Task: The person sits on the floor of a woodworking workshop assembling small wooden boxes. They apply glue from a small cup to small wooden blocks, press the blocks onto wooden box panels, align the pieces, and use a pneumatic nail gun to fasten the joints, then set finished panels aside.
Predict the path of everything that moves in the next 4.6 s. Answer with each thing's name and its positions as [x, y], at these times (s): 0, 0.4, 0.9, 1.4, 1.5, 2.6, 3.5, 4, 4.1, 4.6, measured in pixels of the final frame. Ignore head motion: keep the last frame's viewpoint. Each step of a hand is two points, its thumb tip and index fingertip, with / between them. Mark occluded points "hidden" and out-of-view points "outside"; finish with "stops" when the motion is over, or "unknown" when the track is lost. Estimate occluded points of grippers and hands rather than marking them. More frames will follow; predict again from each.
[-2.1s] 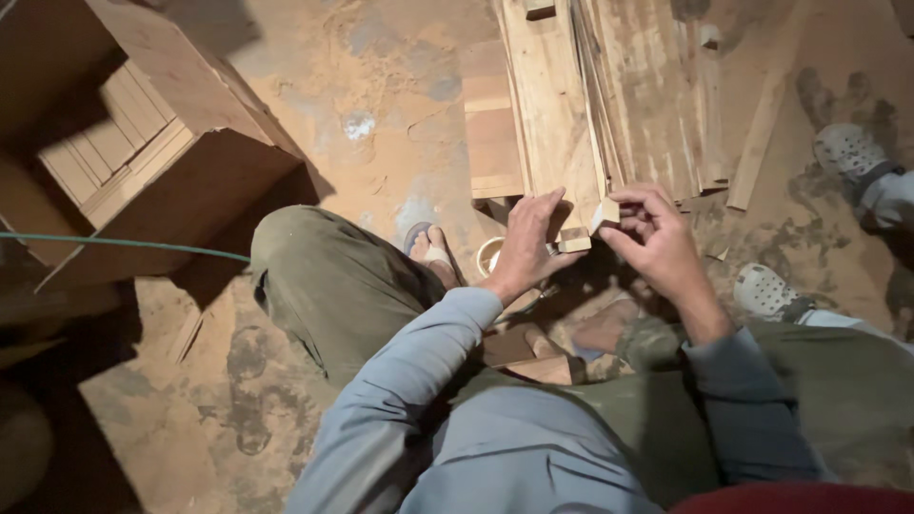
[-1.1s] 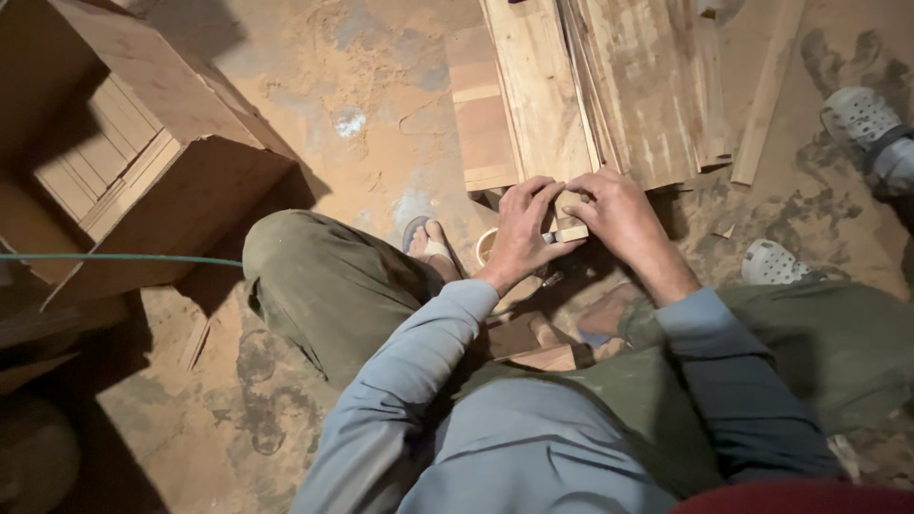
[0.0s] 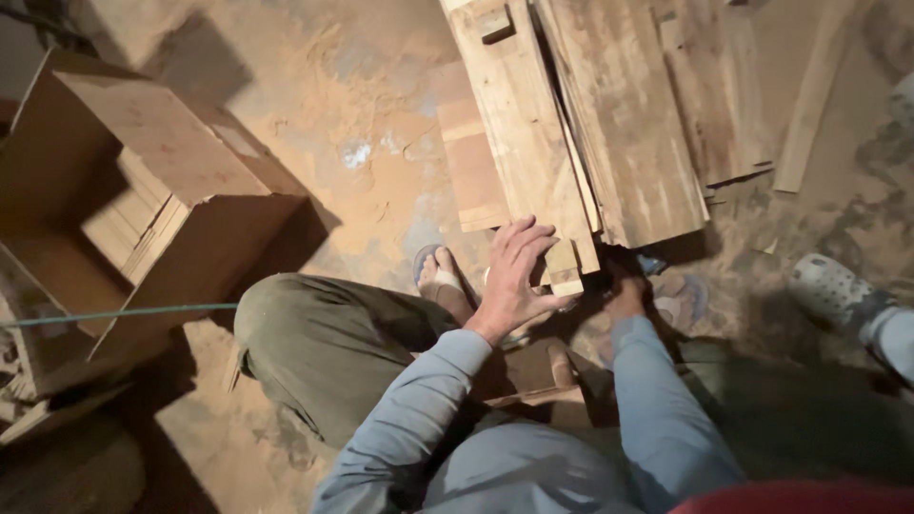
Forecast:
wooden panel with end block: [523, 121] [523, 121] [523, 121] [523, 121] [523, 121] [523, 121] [523, 121] [523, 121] [523, 121] [531, 138]
wooden spacer block: [566, 281] [568, 281] [576, 275] [580, 274] [580, 274] [569, 278] [581, 267] [588, 298] [590, 304] [559, 287]
blue pneumatic nail gun: [646, 266] [661, 284] [680, 330] [648, 264] [654, 260] [627, 264] [757, 336] [647, 296] [645, 293] [609, 301]
left hand: [566, 297]/[553, 238] [568, 294]/[556, 237] [579, 285]/[560, 231] [585, 288]/[566, 229] [586, 288]/[564, 229] [584, 275]/[563, 222] [584, 280]/[579, 233] [577, 286]/[593, 269] [587, 312]/[597, 291] [537, 214]/[528, 228]
right hand: [611, 248]/[615, 254] [657, 257]/[682, 246] [656, 340]/[659, 319] [643, 290]/[650, 270] [650, 290]/[661, 273] [636, 289]/[650, 268] [753, 330]/[748, 314] [624, 249]/[610, 245] [625, 255]/[610, 252] [600, 243]/[594, 249]

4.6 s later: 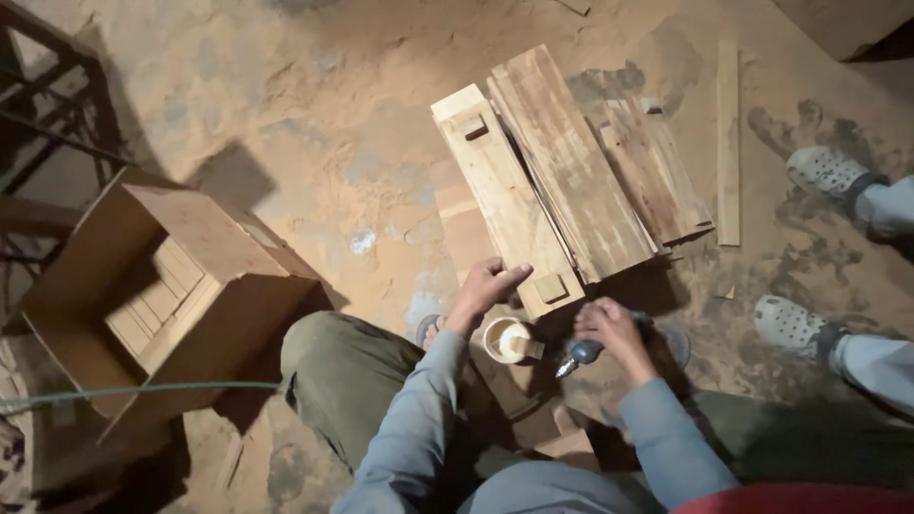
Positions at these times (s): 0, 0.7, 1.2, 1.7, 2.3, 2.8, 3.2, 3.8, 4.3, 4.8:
wooden panel with end block: [511, 208] [523, 187] [708, 158] [673, 172] stops
small square wooden block: [551, 288] [592, 305] [717, 211] [704, 219] [692, 226] stops
wooden spacer block: [548, 319] [504, 295] [489, 265] hidden hidden hidden hidden hidden hidden [535, 252]
left hand: [523, 266]/[517, 280] [530, 295]/[529, 292] [496, 260]/[494, 248] [536, 297]/[523, 251] [502, 297]/[498, 275] [528, 370]/[533, 352] [547, 392]/[542, 380] [553, 396]/[551, 379] [506, 288]/[501, 259] [543, 290]/[536, 238]
right hand: [580, 289]/[575, 296] [621, 308]/[590, 269] [731, 199]/[730, 192] [690, 234]/[688, 211] outside [853, 439]/[857, 451] [871, 410]/[880, 423] [848, 401]/[861, 414] unknown

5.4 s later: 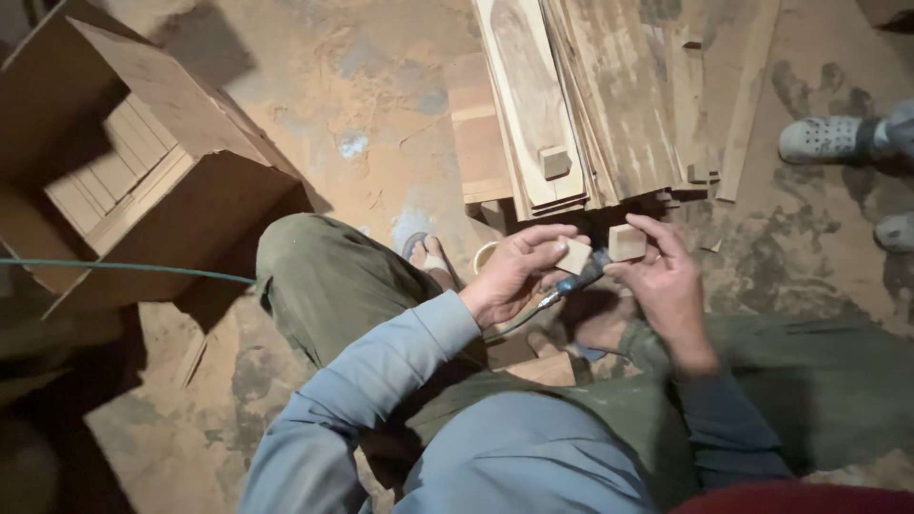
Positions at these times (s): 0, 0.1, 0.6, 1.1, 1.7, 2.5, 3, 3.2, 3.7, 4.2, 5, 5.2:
small square wooden block: [573, 256] [567, 253] [560, 255] [557, 263] [574, 282] [501, 166] [489, 162] [494, 163] [480, 171] [503, 203] [495, 201] [491, 198]
small square wooden block: [626, 243] [610, 248] [587, 261] [584, 271] [597, 274] [504, 143] [491, 137] [497, 138] [501, 148] [526, 176] [515, 170] [512, 167]
flat wooden glue spreader: [512, 270] [512, 270] [512, 270] [512, 270] [512, 270] [525, 247] [509, 260] [511, 266] [540, 252] [552, 205] [530, 235] [549, 241]
left hand: [557, 245]/[572, 235] [554, 243]/[566, 233] [561, 255]/[561, 232] [572, 268]/[565, 235] [557, 273]/[586, 234] [488, 164]/[492, 123] [480, 159]/[482, 119] [482, 162]/[488, 122] [461, 178]/[489, 129] [483, 214]/[510, 154] [479, 217]/[500, 151] [480, 214]/[501, 149]
right hand: [604, 271]/[622, 224] [596, 272]/[612, 225] [577, 275]/[591, 242] [568, 284]/[576, 250] [568, 302]/[589, 248] [495, 258]/[494, 239] [498, 252]/[500, 252] [503, 259]/[507, 256] [563, 263]/[558, 253] [568, 249]/[567, 216] [544, 280]/[546, 242] [548, 281]/[550, 246]

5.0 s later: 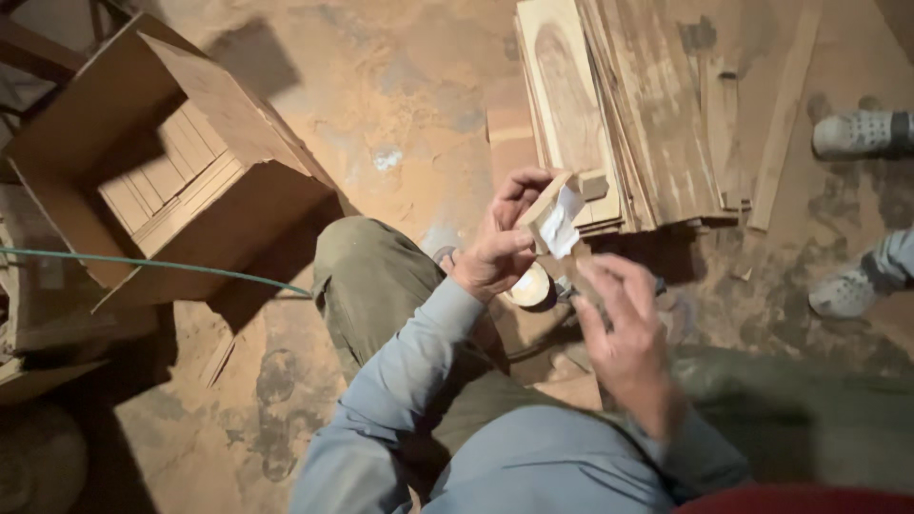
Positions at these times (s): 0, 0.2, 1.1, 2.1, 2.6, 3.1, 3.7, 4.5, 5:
wooden spacer block: [591, 184] [591, 184] [591, 184] [591, 184] [591, 184] [591, 184] [591, 184] [604, 215] [602, 240]
small square wooden block: [541, 223] [537, 220] [542, 241] [523, 188] [603, 219] [624, 216] [671, 143] stops
small square wooden block: [563, 194] [560, 191] [570, 212] [550, 174] [632, 223] [653, 226] [689, 164] stops
flat wooden glue spreader: [574, 257] [593, 264] [576, 270] [538, 281] hidden hidden [537, 287] [537, 287] hidden
left hand: [526, 237]/[546, 174] [527, 235]/[547, 172] [524, 257]/[550, 192] [497, 189]/[525, 155] [576, 212]/[617, 190] [600, 205]/[635, 191] [580, 213]/[573, 199] [571, 204]/[546, 184] [574, 239]/[561, 194]
right hand: [585, 302]/[590, 265] [589, 303]/[594, 268] [616, 300]/[592, 285] [541, 296]/[542, 288] [618, 257]/[655, 196] [631, 236]/[654, 196] [630, 223]/[649, 206] [599, 232]/[609, 203] [589, 254]/[614, 235]

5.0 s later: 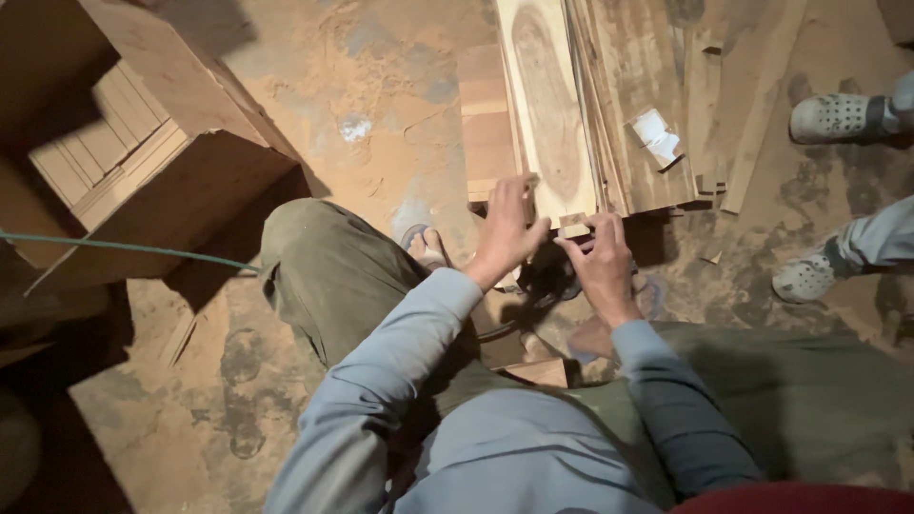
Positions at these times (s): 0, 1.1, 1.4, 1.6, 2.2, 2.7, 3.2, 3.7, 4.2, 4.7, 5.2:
small square wooden block: [665, 150] [669, 162] [615, 191] [598, 190] [574, 202] [561, 205] [564, 205] stops
left hand: [546, 224]/[534, 176] [565, 244]/[554, 178] [568, 243]/[556, 176] [570, 243]/[557, 172] [571, 244]/[558, 170] [571, 245]/[556, 170] [569, 243]/[555, 172] [568, 244]/[556, 180] [562, 245]/[555, 182] stops
right hand: [561, 239]/[586, 221] [655, 177]/[684, 151] [617, 210]/[640, 170] [603, 206]/[619, 172] [569, 190]/[593, 177] [562, 205]/[557, 189] [569, 205]/[549, 187] [575, 203]/[576, 184] [572, 252]/[594, 235] [556, 246]/[583, 227] [556, 247]/[583, 228]

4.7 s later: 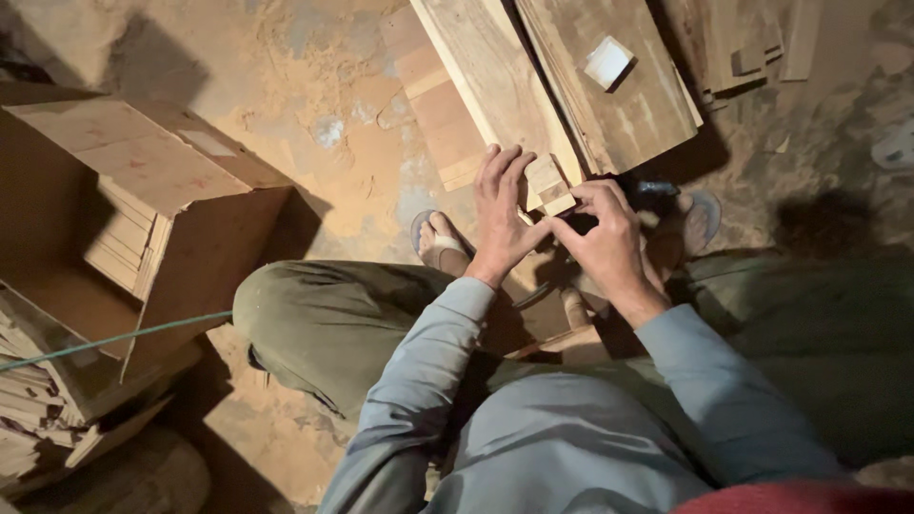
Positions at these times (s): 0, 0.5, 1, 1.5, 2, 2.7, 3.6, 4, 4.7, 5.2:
blue pneumatic nail gun: [650, 193] [650, 193] [650, 193] [646, 204] [673, 207] [797, 195] [658, 167] [653, 171] [658, 161] [758, 231]
left hand: [561, 215]/[529, 156] [564, 216]/[531, 155] [558, 218]/[531, 157] [559, 221]/[532, 163] [567, 215]/[535, 152] [580, 206]/[543, 148] [585, 202]/[548, 142] [588, 202]/[551, 139] [584, 201]/[547, 143] [574, 201]/[561, 149]
right hand: [551, 219]/[574, 191] [550, 220]/[574, 192] [605, 194]/[614, 189] [611, 189]/[628, 193] [657, 169]/[660, 173] [732, 249]/[744, 232] [610, 211]/[619, 185] [604, 220]/[608, 181] [598, 206]/[598, 173] [718, 264]/[706, 249]

